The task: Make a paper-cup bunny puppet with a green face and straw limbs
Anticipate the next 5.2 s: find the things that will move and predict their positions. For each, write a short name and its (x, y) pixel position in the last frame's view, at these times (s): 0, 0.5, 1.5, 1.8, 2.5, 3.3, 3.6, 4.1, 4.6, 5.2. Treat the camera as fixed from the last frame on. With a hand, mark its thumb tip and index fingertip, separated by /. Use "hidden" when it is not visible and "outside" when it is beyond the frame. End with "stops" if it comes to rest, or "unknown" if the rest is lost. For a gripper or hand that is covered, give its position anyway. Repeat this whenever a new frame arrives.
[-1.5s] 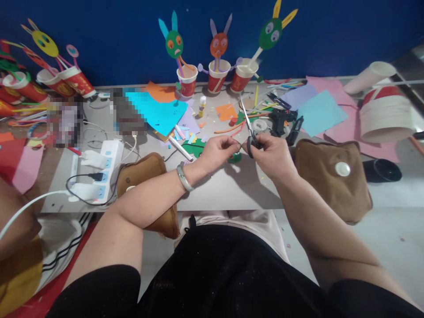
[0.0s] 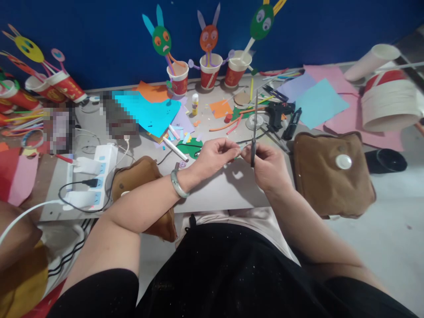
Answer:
black-handled scissors: (254, 136) (256, 153) (251, 169) (251, 169) (254, 169) (247, 165) (245, 163) (243, 162) (243, 162) (267, 146)
left hand: (249, 152)/(237, 151) (253, 152)/(240, 154) (253, 155)/(240, 156) (255, 156)/(241, 155) (259, 156)/(241, 157) (254, 145)/(239, 153) (254, 142)/(239, 151) (252, 142)/(240, 151) (254, 143)/(238, 151) (247, 157)/(240, 161)
right hand: (234, 148)/(244, 158) (235, 168)/(246, 168) (240, 186)/(255, 189) (241, 185)/(254, 189) (241, 182)/(253, 188) (237, 179)/(243, 187) (230, 177)/(239, 185) (232, 176)/(236, 185) (227, 175)/(234, 185) (241, 159)/(250, 165)

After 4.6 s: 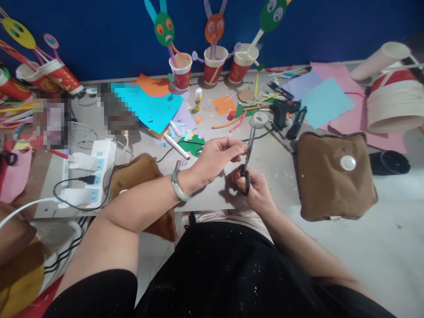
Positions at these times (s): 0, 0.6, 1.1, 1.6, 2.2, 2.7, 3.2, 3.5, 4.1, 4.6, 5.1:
black-handled scissors: (247, 161) (273, 145) (261, 150) (270, 144) (268, 147) (269, 147) (269, 146) (270, 147) (268, 148) (260, 166) (261, 171)
small light blue paper piece: (246, 149) (248, 156) (249, 161) (250, 160) (250, 162) (251, 161) (250, 161) (251, 161) (251, 161) (250, 156) (250, 155)
left hand: (261, 142)/(243, 150) (252, 156)/(245, 160) (249, 164)/(245, 167) (250, 163)/(248, 164) (249, 161)/(245, 164) (252, 160)/(247, 163) (261, 162)/(247, 162) (258, 163)/(248, 162) (251, 161)/(248, 164) (260, 159)/(246, 159) (260, 158)/(244, 156)
right hand: (231, 174)/(237, 184) (246, 158)/(254, 164) (244, 159)/(252, 166) (243, 158)/(253, 166) (242, 163)/(251, 166) unknown

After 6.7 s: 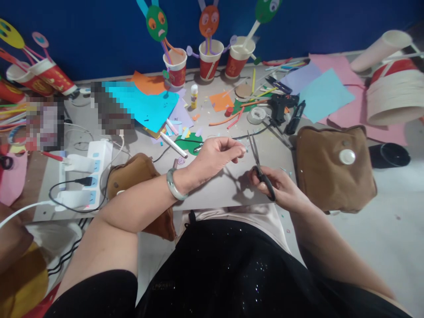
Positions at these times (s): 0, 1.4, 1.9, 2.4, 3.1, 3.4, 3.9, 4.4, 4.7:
black-handled scissors: (258, 168) hidden hidden (285, 180) (285, 179) (281, 180) (279, 181) (281, 154) (275, 160)
small light blue paper piece: (245, 149) (240, 185) (237, 189) (236, 191) (235, 192) (235, 192) (235, 192) (239, 157) (237, 150)
left hand: (260, 146)/(242, 152) (238, 186)/(237, 185) (236, 189)/(234, 190) (232, 190)/(233, 191) (230, 191)/(233, 192) (230, 191)/(233, 192) (230, 191)/(233, 192) (236, 162)/(235, 162) (237, 152)/(235, 154)

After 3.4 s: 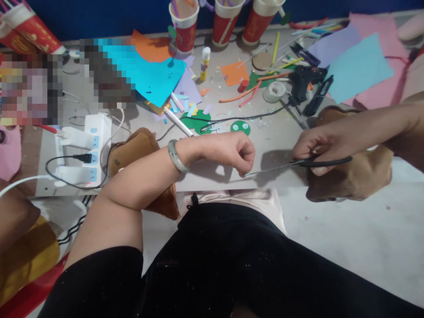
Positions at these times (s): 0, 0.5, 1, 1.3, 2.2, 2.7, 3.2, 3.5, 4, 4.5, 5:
black-handled scissors: (297, 163) (296, 164) (297, 137) (288, 144) (298, 147) stops
small light blue paper piece: (246, 174) (245, 174) (253, 136) (251, 129) (251, 134) (252, 136) (244, 137) (243, 136) (248, 138) (243, 136) (242, 137)
left hand: (241, 172)/(244, 174) (240, 173)/(244, 174) (249, 142)/(248, 142) (251, 131)/(250, 133) (249, 133)/(246, 136) (235, 134)/(238, 141) (226, 144)/(232, 144) (230, 142)/(231, 145) (229, 144)/(231, 147) (227, 144)/(233, 142) (227, 146)/(234, 141)
right hand: (284, 136)/(313, 139) (302, 179)/(320, 162) (297, 132)/(320, 136) (289, 154)/(298, 149) (242, 135)/(250, 140) (245, 132)/(253, 137) (242, 136)/(250, 139) (237, 136)/(250, 138) (247, 136)/(257, 132) (242, 147)/(246, 139) (238, 153)/(241, 138)

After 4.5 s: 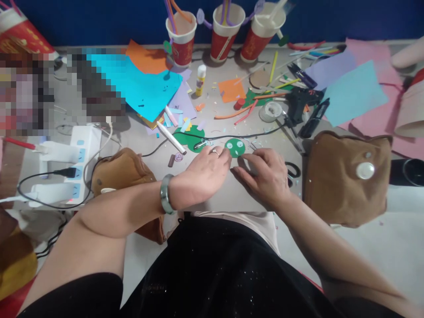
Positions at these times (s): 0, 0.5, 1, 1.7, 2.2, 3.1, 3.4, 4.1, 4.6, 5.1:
left hand: (219, 163)/(226, 159) (219, 165)/(227, 158) (220, 164)/(227, 158) (222, 159)/(228, 157) (224, 158)/(229, 156) (221, 161)/(235, 154) (223, 160)/(233, 155) (221, 160)/(233, 154) (222, 160)/(230, 154) (223, 159)/(229, 155)
right hand: (235, 166)/(239, 158) (230, 171)/(235, 154) (229, 173)/(235, 155) (228, 173)/(234, 156) (227, 176)/(233, 158) (235, 166)/(241, 153) (235, 165)/(239, 155) (237, 165)/(240, 156) (230, 171)/(235, 159) (228, 176)/(233, 160)

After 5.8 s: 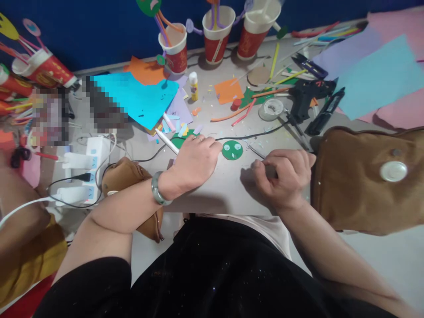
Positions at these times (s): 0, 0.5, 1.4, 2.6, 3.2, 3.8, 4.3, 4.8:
black marker pen: (327, 111) (327, 111) (327, 111) (327, 112) (360, 185) (279, 170) (265, 166) (264, 167)
left hand: (212, 152)/(214, 155) (215, 168)/(229, 160) (217, 166)/(227, 161) (225, 179)/(225, 165) (225, 184)/(225, 165) (227, 185)/(226, 166) (227, 191)/(228, 163) (227, 189)/(228, 161)
right hand: (255, 160)/(257, 166) (253, 161)/(256, 172) (246, 162)/(247, 163) (340, 103)/(346, 110) (290, 161)/(317, 147) (252, 160)/(255, 152) (239, 160)/(245, 156) (237, 161)/(244, 156)

